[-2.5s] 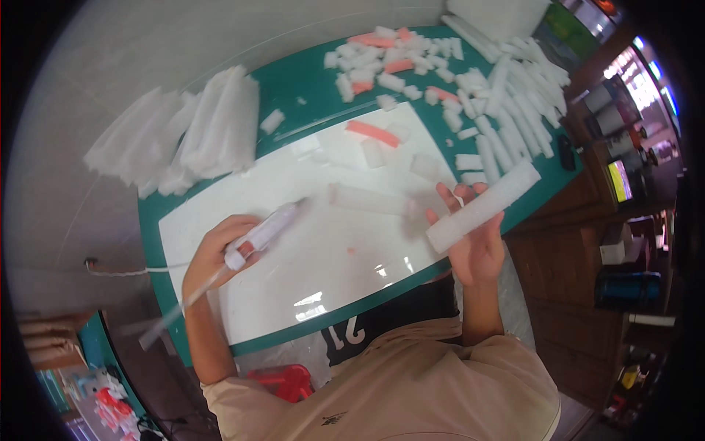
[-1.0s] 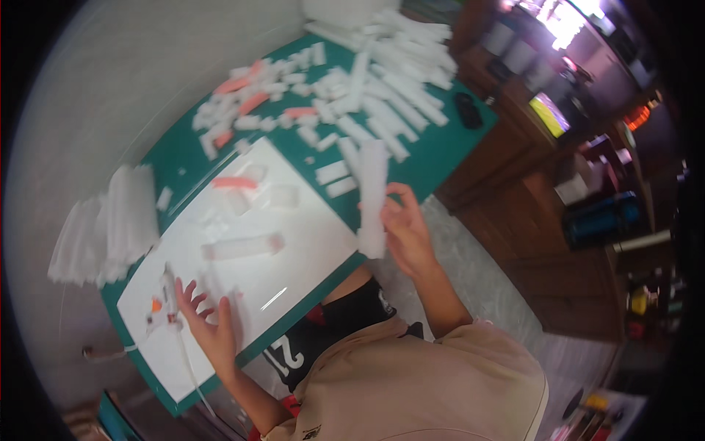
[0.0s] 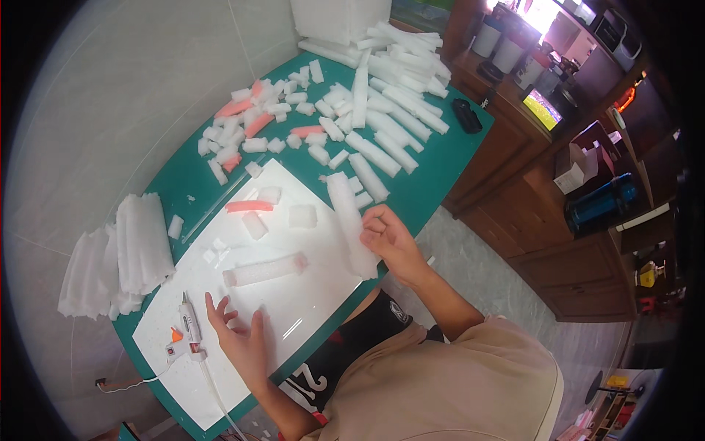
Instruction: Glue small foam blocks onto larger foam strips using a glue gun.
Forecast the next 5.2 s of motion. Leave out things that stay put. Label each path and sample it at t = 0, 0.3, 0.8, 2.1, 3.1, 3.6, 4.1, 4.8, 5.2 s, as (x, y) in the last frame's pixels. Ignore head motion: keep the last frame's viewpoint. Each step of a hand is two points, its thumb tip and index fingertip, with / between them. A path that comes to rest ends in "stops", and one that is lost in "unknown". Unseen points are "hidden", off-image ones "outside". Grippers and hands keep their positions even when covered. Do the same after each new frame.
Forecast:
long plain white foam strip: (351, 226) (358, 231) (356, 238) (349, 239) (347, 235) (343, 240) (343, 243) (338, 213) (346, 218)
white foam strip with small end blocks: (264, 270) (264, 270) (264, 270) (280, 270) (288, 272) (286, 276) (287, 277) (273, 279) (267, 296)
left hand: (256, 317)/(208, 294) (257, 317)/(210, 294) (263, 310)/(216, 286) (266, 302)/(221, 275) (276, 303)/(245, 275) (275, 311)/(244, 283) (276, 311)/(246, 284) (266, 317)/(226, 292) (239, 322)/(203, 299)
right hand: (362, 238)/(363, 223) (369, 246)/(371, 230) (367, 251)/(368, 237) (360, 254)/(361, 240) (359, 250)/(360, 236) (354, 255)/(354, 240) (353, 255)/(355, 242) (358, 237)/(354, 203) (363, 242)/(357, 211)

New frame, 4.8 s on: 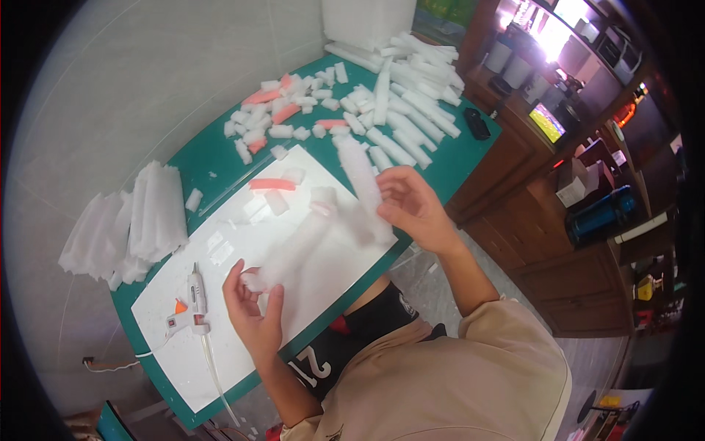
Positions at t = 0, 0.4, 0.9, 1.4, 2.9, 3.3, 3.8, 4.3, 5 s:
long plain white foam strip: (363, 189) (370, 194) (352, 220) (360, 241) (350, 240) (342, 241) (339, 239) (340, 237) (330, 246)
white foam strip with small end blocks: (294, 248) (286, 262) (291, 292) (309, 279) (322, 259) (317, 259) (310, 256) (311, 252) (303, 260)
left hand: (281, 288)/(244, 259) (254, 289)/(219, 264) (264, 271)/(243, 248) (283, 246)/(271, 228) (301, 228)/(287, 202) (298, 230)/(280, 202) (293, 238)/(267, 226) (308, 250)/(283, 227) (302, 257)/(279, 236)
right hand: (380, 212)/(379, 181) (384, 218)/(381, 189) (366, 241)/(358, 211) (373, 257)/(360, 220) (357, 253)/(349, 215) (352, 253)/(342, 215) (346, 253)/(338, 218) (345, 250)/(340, 215) (341, 256)/(336, 223)

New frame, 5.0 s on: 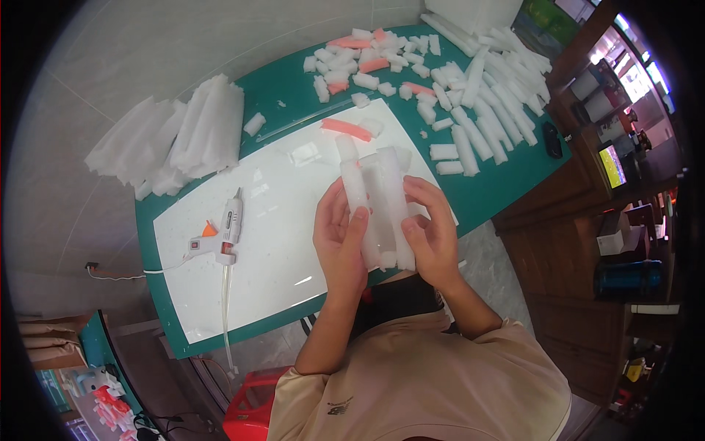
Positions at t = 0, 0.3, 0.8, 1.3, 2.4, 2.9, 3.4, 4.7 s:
right hand: (404, 222)/(409, 186) (410, 218)/(405, 175) (409, 221)/(407, 171) unknown

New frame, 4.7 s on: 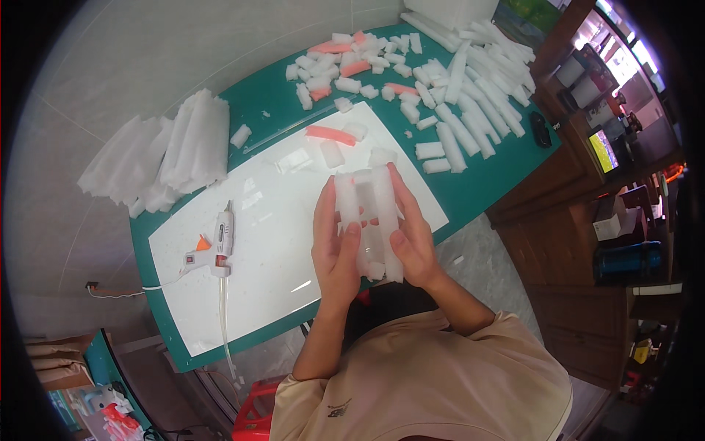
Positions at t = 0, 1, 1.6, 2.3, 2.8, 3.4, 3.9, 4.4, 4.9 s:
long plain white foam strip: (389, 223) (394, 213) (397, 214) (396, 213) (396, 213) (402, 214) (394, 213) (390, 212) (384, 213)
white foam strip with small end blocks: (352, 225) (361, 222) (364, 223) (363, 223) (364, 225) (367, 220) (367, 221) (364, 225) (359, 227)
left hand: (353, 225)/(326, 186) (383, 268)/(339, 185) (390, 270)/(345, 187) (390, 268)/(350, 187) (390, 269)/(350, 188) (369, 228)/(346, 184) (352, 220)/(344, 185) (352, 226)/(343, 187) (352, 231)/(341, 190)
right hand: (393, 233)/(395, 172) (419, 206)/(395, 171) (426, 203)/(396, 170) (425, 200)/(394, 171) (423, 203)/(393, 170) (425, 205)/(403, 169) (404, 212)/(400, 174) (400, 217)/(395, 174) unknown

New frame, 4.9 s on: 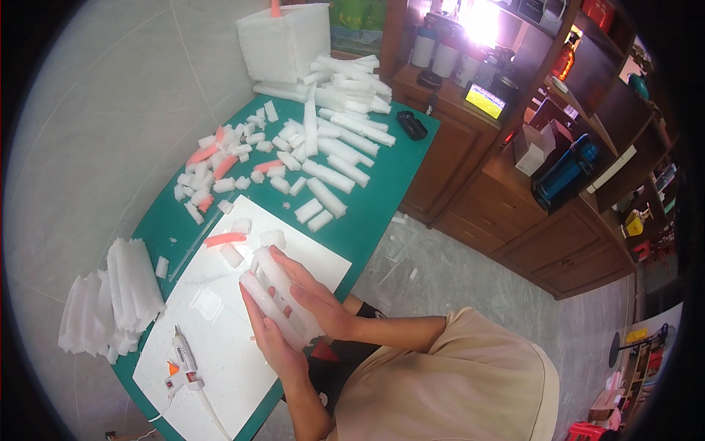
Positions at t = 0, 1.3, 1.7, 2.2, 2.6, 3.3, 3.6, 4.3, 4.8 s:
long plain white foam strip: (285, 289) (303, 290) (282, 301) (288, 290) stops
white foam strip with small end blocks: (271, 310) (281, 306) (264, 325) (268, 315) (271, 314) (269, 316) (266, 318) stops
left hand: (262, 317)/(245, 285) (276, 311)/(255, 288) (262, 324)/(240, 305) (263, 314)/(239, 297) (264, 314)/(239, 297) (268, 320)/(236, 302) (268, 321)/(236, 303) (265, 321)/(234, 307) (263, 321)/(231, 308)

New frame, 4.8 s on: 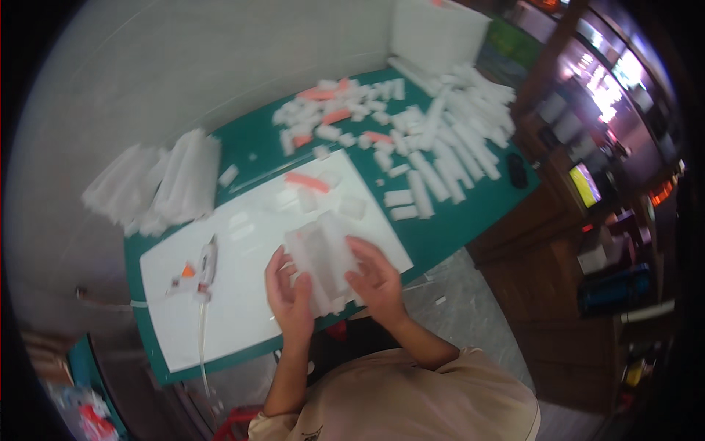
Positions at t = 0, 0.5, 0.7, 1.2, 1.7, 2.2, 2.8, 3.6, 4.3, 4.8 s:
long plain white foam strip: (342, 257) (339, 263) (334, 266) (331, 271) (336, 273) (346, 273) (323, 276) (335, 272) (327, 275) (254, 254)
white foam strip with small end blocks: (307, 272) (309, 277) (305, 280) (303, 284) (306, 282) (315, 286) (296, 282) (311, 278) (305, 285) (237, 272)
left hand: (305, 276)/(280, 250) (305, 276)/(284, 248) (299, 279)/(280, 250) (293, 280)/(279, 252) (297, 276)/(285, 251) (308, 281)/(294, 252) (287, 278)/(277, 251) (298, 268)/(298, 249) (298, 274)/(297, 253) (216, 266)/(214, 246)
right hand: (346, 277)/(348, 244) (344, 287)/(346, 250) (341, 290)/(342, 253) (340, 290)/(338, 256) (344, 283)/(343, 255) (355, 279)/(350, 251) (334, 285)/(333, 261) (344, 303)/(341, 285) (339, 302)/(345, 297) (375, 329)/(371, 281)

